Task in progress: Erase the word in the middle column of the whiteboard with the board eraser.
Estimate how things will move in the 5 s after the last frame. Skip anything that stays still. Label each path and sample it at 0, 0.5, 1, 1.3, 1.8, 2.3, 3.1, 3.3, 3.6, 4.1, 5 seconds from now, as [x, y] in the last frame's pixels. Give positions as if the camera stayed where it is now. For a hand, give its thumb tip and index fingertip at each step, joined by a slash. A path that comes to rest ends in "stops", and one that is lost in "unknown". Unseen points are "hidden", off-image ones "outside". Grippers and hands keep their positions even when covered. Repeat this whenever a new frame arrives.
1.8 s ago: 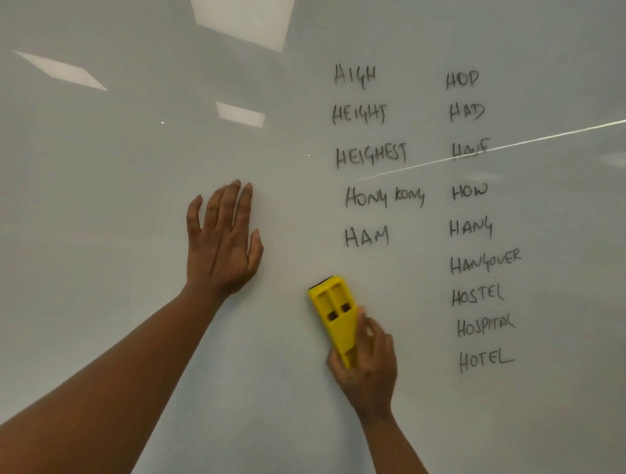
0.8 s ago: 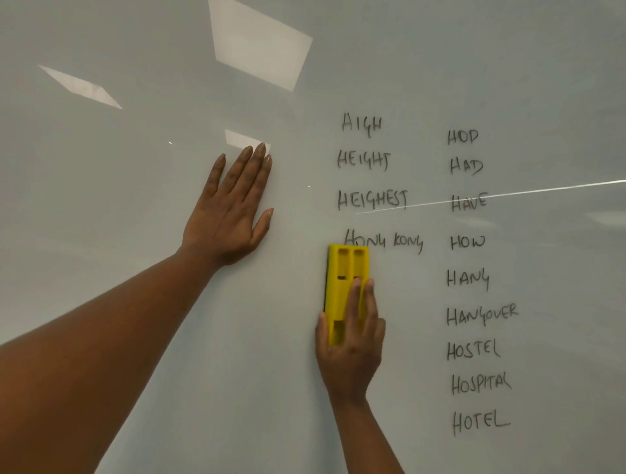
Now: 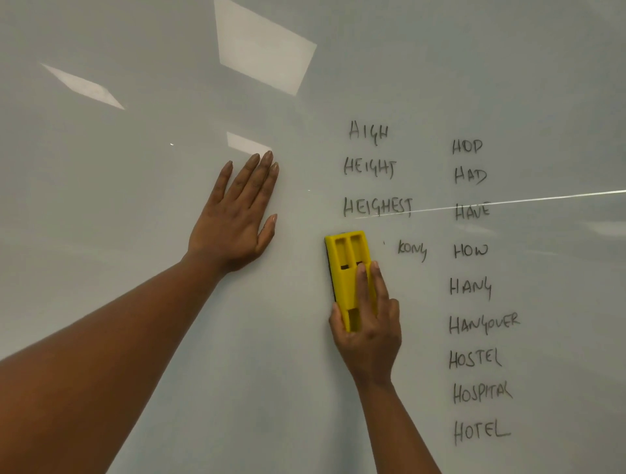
yellow board eraser: [352, 281] [335, 258] [417, 273] [427, 284] [416, 273] [417, 280] [399, 205] [375, 218] [410, 193] [377, 196] [380, 152]
left hand: [274, 210]/[270, 163] [272, 210]/[270, 163] [271, 208]/[269, 163] [271, 208]/[269, 164] [271, 209]/[269, 164] [270, 209]/[268, 164] [271, 209]/[269, 165] [270, 209]/[268, 164] [270, 209]/[268, 165] [276, 205]/[265, 161] [281, 186]/[266, 133]
right hand: [337, 300]/[363, 264] [318, 278]/[346, 240] [393, 282]/[434, 264] [403, 291]/[443, 276] [391, 284]/[430, 262] [394, 290]/[432, 268] [375, 222]/[415, 194] [354, 237]/[387, 202] [383, 207]/[425, 184] [357, 216]/[390, 181] [366, 180]/[392, 141]

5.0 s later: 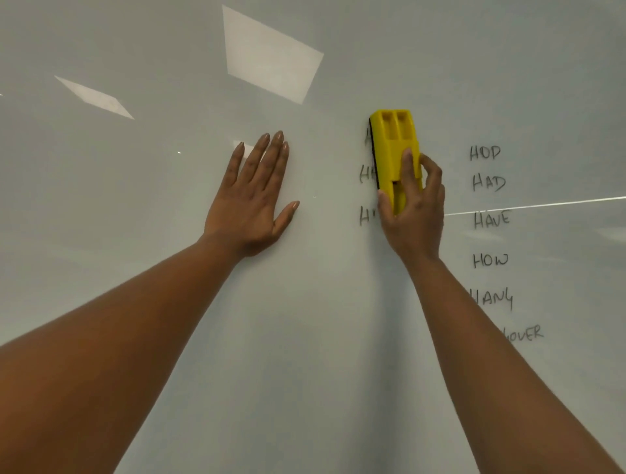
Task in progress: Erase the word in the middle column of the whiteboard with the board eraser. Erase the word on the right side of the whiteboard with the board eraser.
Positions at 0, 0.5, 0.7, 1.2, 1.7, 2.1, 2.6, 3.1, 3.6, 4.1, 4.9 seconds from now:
yellow board eraser: [397, 160] [377, 143] [416, 151] [354, 207] [356, 218] [420, 218] [315, 290] [360, 271] [357, 323] [431, 263] [476, 169]
left hand: [295, 195]/[281, 142] [294, 194]/[281, 141] [293, 194]/[281, 141] [280, 195]/[279, 143] [278, 197]/[279, 144] [274, 196]/[280, 145] [273, 193]/[277, 148] [289, 194]/[281, 144] [307, 199]/[285, 147] [381, 202]/[362, 155] [394, 195]/[380, 151]
right hand: [382, 189]/[409, 149] [364, 174]/[388, 133] [397, 178]/[428, 139] [357, 239]/[365, 196] [353, 249]/[370, 209] [399, 240]/[432, 210] [322, 325]/[325, 282] [340, 296]/[368, 262] [359, 354]/[369, 315] [423, 289]/[441, 254] [466, 196]/[489, 162]

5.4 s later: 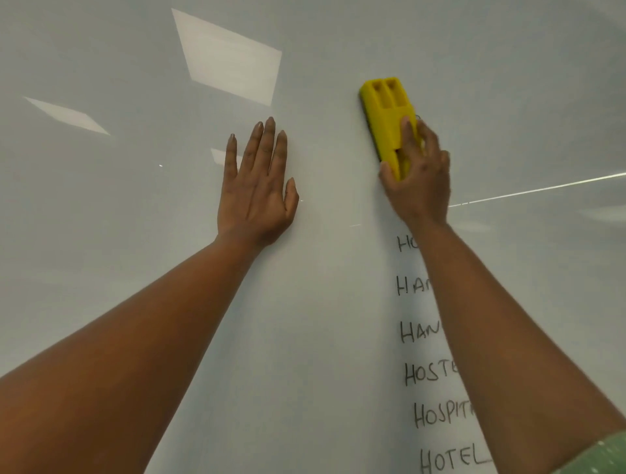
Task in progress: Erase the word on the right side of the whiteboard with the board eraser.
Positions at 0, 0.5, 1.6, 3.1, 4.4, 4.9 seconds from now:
yellow board eraser: [392, 128] [407, 156] [418, 152] [445, 224] [433, 318] [435, 377]
left hand: [290, 176]/[277, 128] [289, 176]/[277, 127] [291, 179]/[278, 129] [301, 193]/[300, 148] [296, 196]/[298, 152] [295, 202]/[297, 159]
right hand: [386, 161]/[408, 117] [396, 187]/[423, 148] [402, 182]/[434, 145] [424, 249]/[463, 221] [410, 339]/[443, 315] [412, 402]/[445, 376]

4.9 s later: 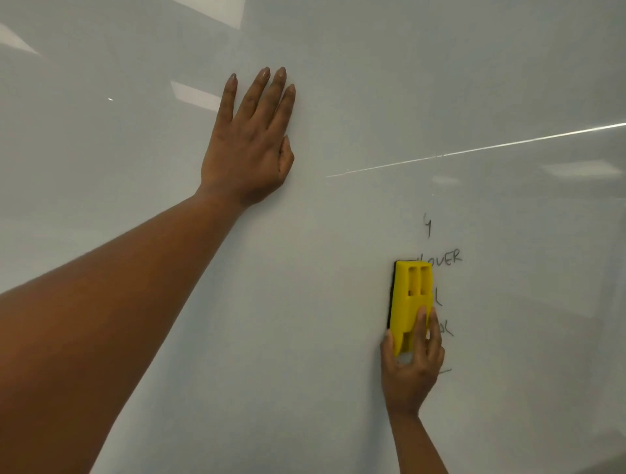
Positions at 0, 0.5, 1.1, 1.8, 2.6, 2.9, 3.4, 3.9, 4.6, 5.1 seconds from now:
yellow board eraser: [411, 307] [403, 346] [407, 373] [417, 385] [431, 344] [416, 358] [413, 309] [429, 280] [449, 250] [448, 235]
left hand: [285, 132]/[287, 81] [284, 137]/[286, 84] [282, 141]/[285, 87] [284, 146]/[286, 91] [286, 149]/[286, 95] stops
right hand: [390, 328]/[420, 305] [377, 366]/[413, 344] [371, 385]/[412, 376] [384, 388]/[428, 393] [403, 346]/[445, 352] [383, 370]/[427, 363] [383, 322]/[424, 311] [399, 290]/[437, 284] [422, 261]/[463, 255] [419, 243]/[462, 237]

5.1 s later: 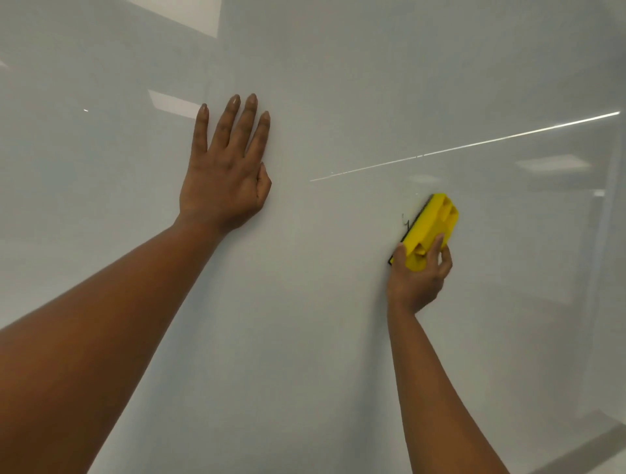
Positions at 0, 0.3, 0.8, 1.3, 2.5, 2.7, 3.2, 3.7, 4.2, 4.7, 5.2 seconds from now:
yellow board eraser: [426, 233] [382, 248] [397, 246] [402, 235] [405, 204] [427, 248] [415, 301] [377, 309] [318, 299] [256, 255] [201, 318]
left hand: [260, 159]/[260, 108] [259, 160]/[259, 110] [259, 161]/[259, 111] [259, 162]/[259, 114] [257, 169]/[252, 119] [257, 176]/[251, 129] [250, 202]/[251, 152] [245, 229]/[248, 182] [176, 252]/[199, 203] [95, 239]/[116, 180] [104, 244]/[111, 185]
right hand: [400, 242]/[440, 234] [362, 272]/[394, 246] [376, 268]/[407, 245] [379, 253]/[410, 234] [384, 227]/[412, 203] [398, 261]/[432, 250] [393, 322]/[422, 302] [344, 327]/[378, 311] [297, 324]/[326, 293] [251, 289]/[265, 248] [213, 353]/[205, 315]

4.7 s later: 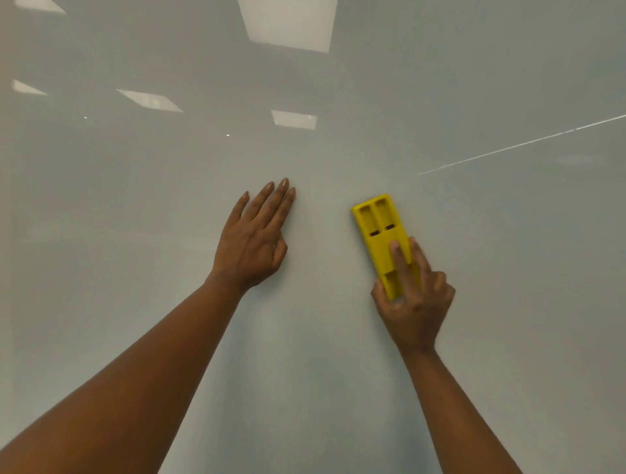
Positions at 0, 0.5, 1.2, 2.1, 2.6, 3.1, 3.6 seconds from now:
yellow board eraser: [385, 245] [341, 294] [330, 412] outside outside outside outside
left hand: [277, 231]/[288, 190] [283, 234]/[286, 193] [280, 317]/[278, 276] [290, 360]/[291, 325] [289, 362]/[291, 326] [289, 362]/[292, 327] [285, 363]/[287, 322]
right hand: [381, 274]/[394, 239] [350, 323]/[346, 291] [354, 437]/[353, 394] outside outside outside outside

